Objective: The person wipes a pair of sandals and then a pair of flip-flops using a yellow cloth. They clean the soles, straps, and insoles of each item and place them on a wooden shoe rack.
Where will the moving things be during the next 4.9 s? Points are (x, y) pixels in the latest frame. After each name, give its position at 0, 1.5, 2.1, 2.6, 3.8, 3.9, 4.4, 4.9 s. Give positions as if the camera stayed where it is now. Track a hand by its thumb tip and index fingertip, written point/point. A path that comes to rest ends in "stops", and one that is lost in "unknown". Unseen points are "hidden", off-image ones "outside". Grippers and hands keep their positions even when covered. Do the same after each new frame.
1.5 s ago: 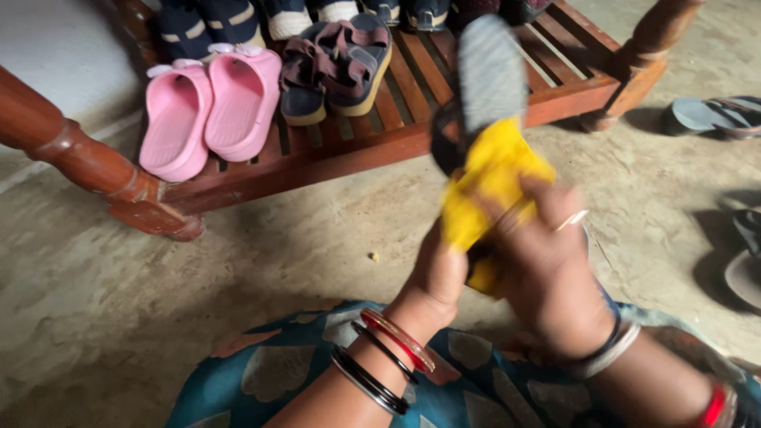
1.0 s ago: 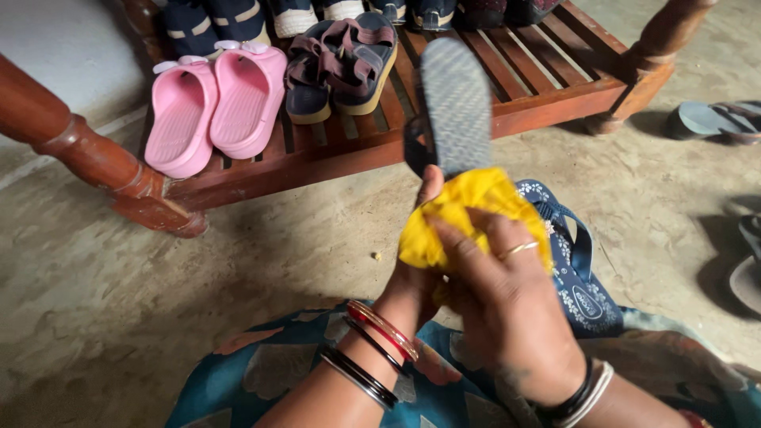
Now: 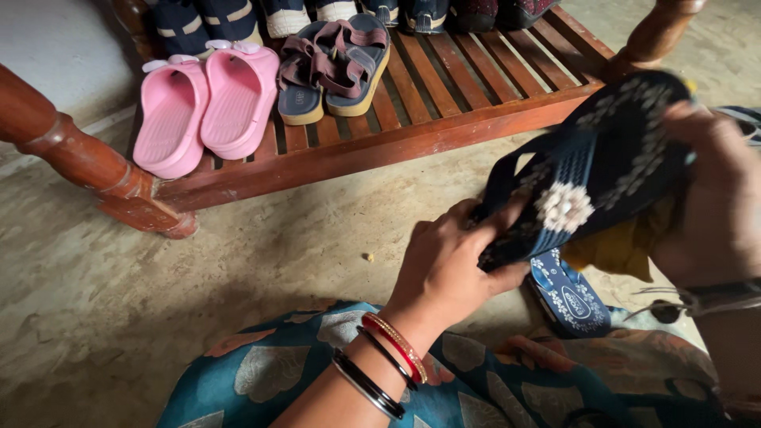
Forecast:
yellow cloth: (618, 244) (491, 223) (498, 201) (488, 205) (586, 224) (591, 224) (555, 319) (660, 221)
navy floral flip-flop: (589, 172) (440, 222) (432, 213) (436, 201) (429, 196) (435, 187) (501, 200) (602, 136)
left hand: (535, 265)/(530, 199) (383, 173)/(464, 154) (380, 156)/(475, 147) (378, 156)/(489, 144) (366, 138)/(456, 124) (375, 141)/(439, 122) (449, 160)/(507, 140) (545, 274)/(494, 168)
right hand: (712, 105)/(649, 117) (500, 236)/(495, 160) (490, 236)/(498, 148) (490, 222)/(497, 149) (577, 195)/(591, 154) (586, 196)/(598, 153) (544, 207)/(519, 198) (698, 133)/(678, 129)

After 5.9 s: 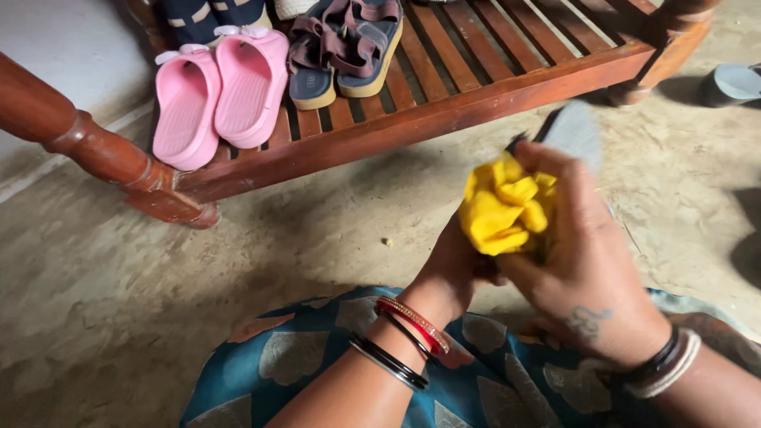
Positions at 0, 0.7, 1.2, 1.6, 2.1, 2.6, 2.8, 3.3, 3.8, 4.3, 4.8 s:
yellow cloth: (508, 208) (511, 247) (487, 258) (602, 183) (690, 113) (627, 124) (561, 170) (638, 123) (653, 123) (574, 178) (699, 139)
navy floral flip-flop: (553, 184) (540, 161) (543, 166) (563, 161) (592, 184) (539, 154) (534, 159) (565, 167) (578, 159) (514, 151) (599, 170)
left hand: (489, 197)/(514, 208) (479, 177)/(532, 195) (482, 179)/(524, 187) (505, 191)/(544, 213) (534, 196)/(577, 223) (490, 165)/(539, 184) (497, 176)/(529, 197) (528, 193)/(555, 208) (547, 203)/(574, 206) (529, 188)/(536, 169) (586, 295)/(572, 218)
right hand: (503, 254)/(527, 162) (526, 273)/(514, 203) (514, 278)/(510, 218) (571, 191)/(591, 150) (587, 152)/(625, 85) (546, 204)/(627, 77) (530, 211)/(546, 148) (569, 182)/(582, 133) (622, 166)/(645, 103) (561, 198)/(553, 165) (676, 121)/(658, 113)

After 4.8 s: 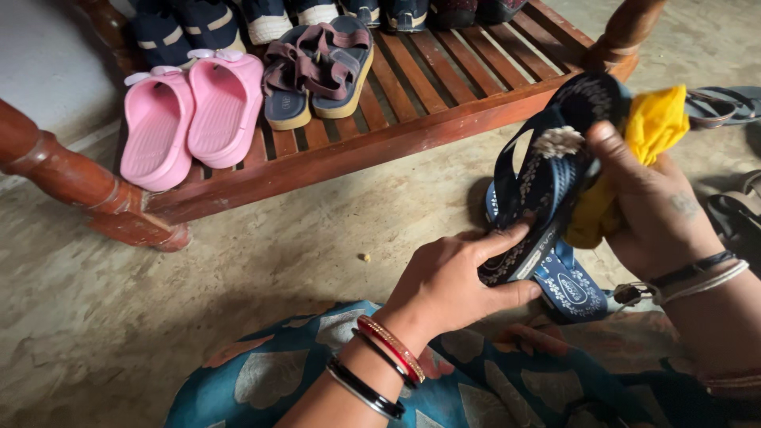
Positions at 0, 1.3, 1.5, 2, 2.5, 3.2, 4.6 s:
yellow cloth: (636, 149) (521, 210) (558, 191) (567, 166) (521, 214) (635, 152) (544, 277)
navy floral flip-flop: (553, 178) (463, 190) (452, 183) (459, 173) (466, 183) (502, 204) (497, 193)
left hand: (546, 294)/(532, 223) (482, 202)/(508, 180) (464, 184)/(503, 167) (457, 178)/(497, 147) (470, 177)/(521, 150) (529, 215)/(553, 211) (466, 173)/(461, 181)
right hand: (615, 132)/(601, 126) (500, 237)/(512, 183) (545, 243)/(555, 176) (549, 231)/(577, 159) (537, 248)/(563, 178) (609, 176)/(643, 119) (508, 269)/(501, 231)

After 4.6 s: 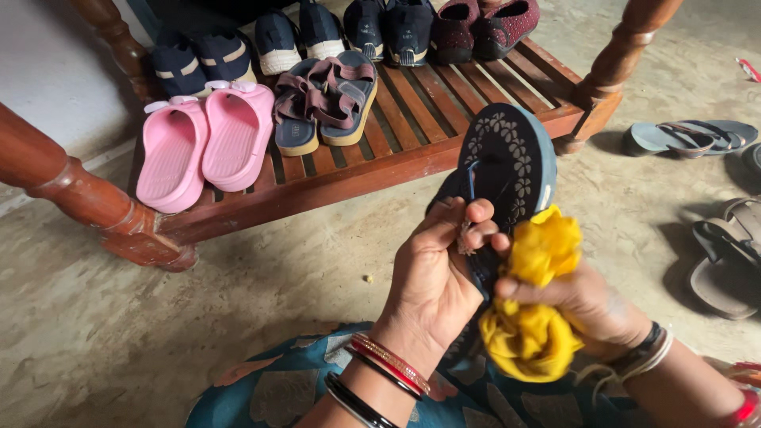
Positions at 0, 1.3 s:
yellow cloth: (535, 297) (498, 297)
navy floral flip-flop: (490, 220) (461, 189)
left hand: (461, 202)/(457, 209) (444, 211)/(445, 215)

